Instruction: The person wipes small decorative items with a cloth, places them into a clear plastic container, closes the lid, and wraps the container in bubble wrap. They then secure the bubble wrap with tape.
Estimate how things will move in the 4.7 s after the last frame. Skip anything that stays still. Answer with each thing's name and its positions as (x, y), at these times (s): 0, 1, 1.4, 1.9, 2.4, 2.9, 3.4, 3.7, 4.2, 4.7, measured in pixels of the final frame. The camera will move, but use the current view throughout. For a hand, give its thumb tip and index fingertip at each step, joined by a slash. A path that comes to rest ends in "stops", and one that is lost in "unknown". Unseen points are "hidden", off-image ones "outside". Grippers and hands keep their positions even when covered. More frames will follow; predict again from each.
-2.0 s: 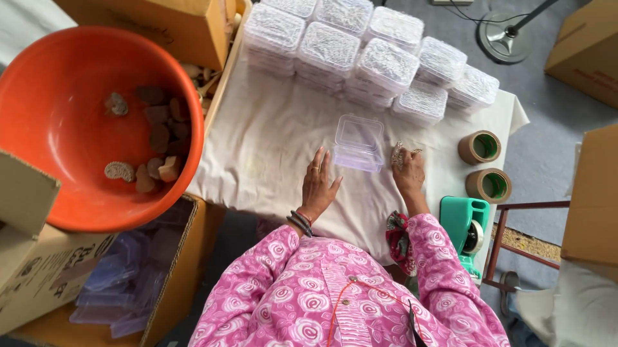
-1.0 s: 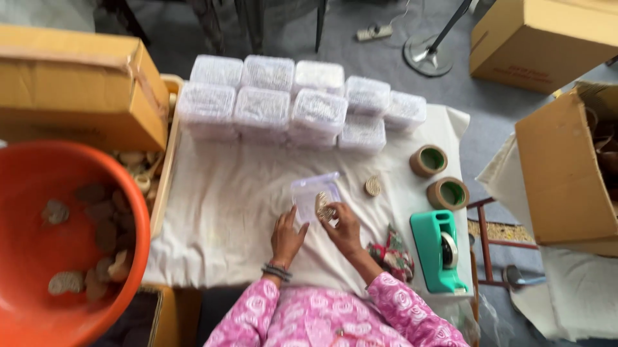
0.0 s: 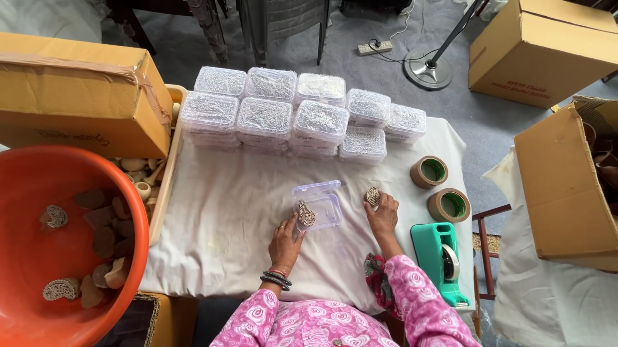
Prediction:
carved teardrop wooden block: (373, 197) (324, 210) stops
left hand: (305, 233)/(296, 212) (305, 233)/(297, 212) (305, 234)/(297, 213) (292, 227)/(285, 208) (309, 234)/(301, 214) (310, 233)/(302, 215) (307, 231)/(302, 216) (309, 233)/(301, 214) (304, 228)/(305, 222) (303, 232)/(304, 224)
right hand: (365, 203)/(379, 190) (320, 220)/(326, 206) (340, 197)/(349, 180) (337, 227)/(330, 213) (340, 228)/(328, 213) stops

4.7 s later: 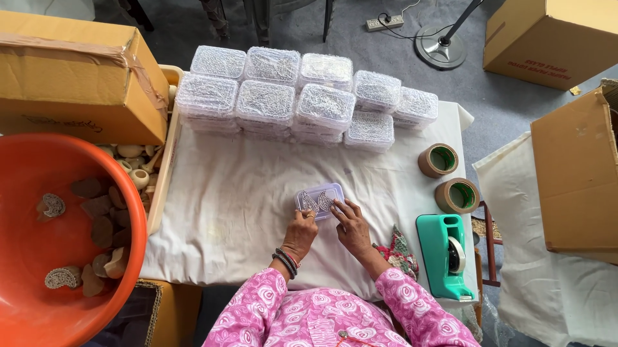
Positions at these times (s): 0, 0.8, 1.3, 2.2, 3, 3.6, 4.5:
left hand: (305, 223)/(307, 216) (313, 220)/(308, 207) (306, 219)/(310, 207) (311, 217)/(293, 202) (311, 215)/(306, 208) (314, 223)/(309, 199) (303, 216)/(307, 200)
right hand: (343, 225)/(331, 207) (340, 219)/(340, 203) (328, 222)/(333, 201) (311, 232)/(307, 191) (312, 233)/(309, 189) (315, 227)/(311, 187) (320, 229)/(312, 188)

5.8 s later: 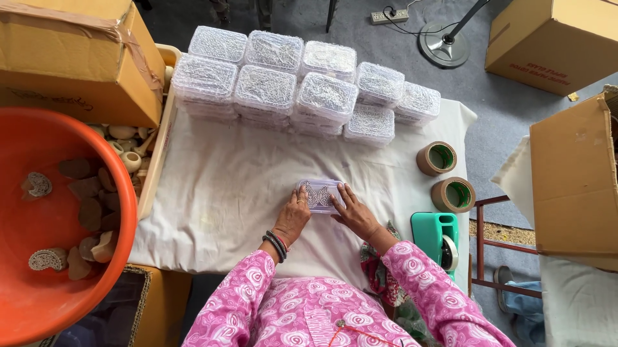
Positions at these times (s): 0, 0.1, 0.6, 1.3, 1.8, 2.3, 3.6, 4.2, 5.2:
right hand: (333, 216)/(330, 194) (333, 217)/(331, 194) (332, 215)/(332, 194) (329, 218)/(336, 194) (314, 217)/(310, 181) (311, 215)/(308, 182) (311, 211)/(307, 181) (313, 212)/(307, 182) (360, 244)/(370, 228)

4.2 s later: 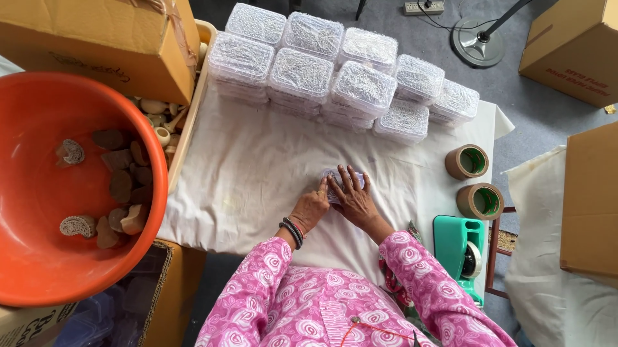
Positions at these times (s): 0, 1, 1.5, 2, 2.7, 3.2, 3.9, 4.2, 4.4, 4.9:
clear purple-tinted hinged plastic container: (341, 186) (354, 183) stops
bubble wrap sheet: hidden (468, 310) (447, 311) (453, 326) (491, 314) (432, 291) (381, 233) (363, 217) (357, 217) (381, 224)
left hand: (317, 197)/(322, 189) (326, 211)/(324, 184) (328, 204)/(337, 182) (337, 206)/(351, 181) (423, 315)/(442, 258) (403, 249)/(405, 249) (344, 212)/(343, 207) (293, 214)/(293, 202) (302, 199)/(295, 167) (342, 227)/(343, 218)
right hand: (333, 206)/(330, 175) (380, 243)/(391, 228) (460, 310)/(471, 309) (488, 329)/(487, 330) (430, 266)/(428, 268) (446, 314)/(460, 304) (420, 258)/(427, 237) (432, 214)/(430, 213) (404, 206)/(403, 198) (406, 196)/(407, 186)

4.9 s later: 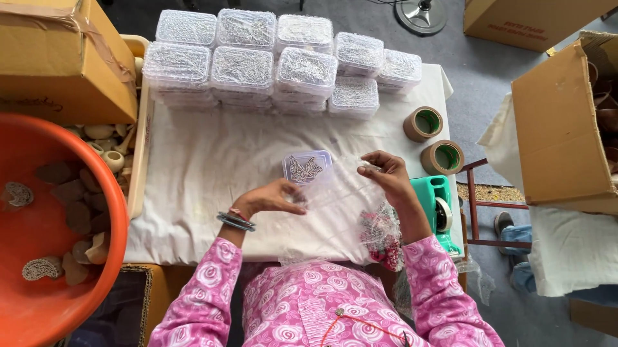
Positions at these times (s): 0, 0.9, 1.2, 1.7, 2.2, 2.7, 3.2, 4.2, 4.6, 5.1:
bubble wrap sheet: (338, 205) (305, 176) (310, 176) (310, 174) (314, 173) (316, 176) (315, 174) (306, 168) (310, 171) (308, 178)
left hand: (303, 216)/(306, 207) (271, 138)/(261, 129) (311, 176)/(298, 150) (300, 188)/(276, 153) (312, 191)/(305, 147) (304, 193)/(299, 146) (305, 190)/(297, 143) (240, 153)/(234, 150) (305, 176)/(299, 134) (275, 200)/(266, 192)
right hand: (360, 172)/(360, 162) (323, 171)/(328, 151) (322, 168)/(330, 149) (336, 168)/(341, 152) (313, 167)/(320, 141) (317, 187)/(326, 143) (327, 194)/(337, 151) (371, 169)/(383, 158) (321, 173)/(327, 142) (337, 181)/(330, 177)

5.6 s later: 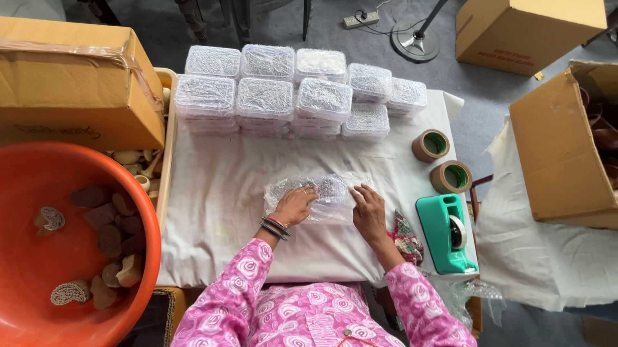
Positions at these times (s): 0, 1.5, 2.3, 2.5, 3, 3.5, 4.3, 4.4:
bubble wrap sheet: (320, 198) (320, 197) (322, 206) (321, 209) (318, 212) stops
left hand: (308, 207)/(317, 195) (328, 219)/(317, 198) (313, 214)/(313, 211) (303, 229)/(309, 211) (259, 193)/(258, 172) (272, 193)/(273, 189) (238, 198)/(240, 194) (236, 199)/(237, 185)
right hand: (356, 208)/(348, 193) (329, 188)/(325, 183) (329, 203)/(333, 184) stops

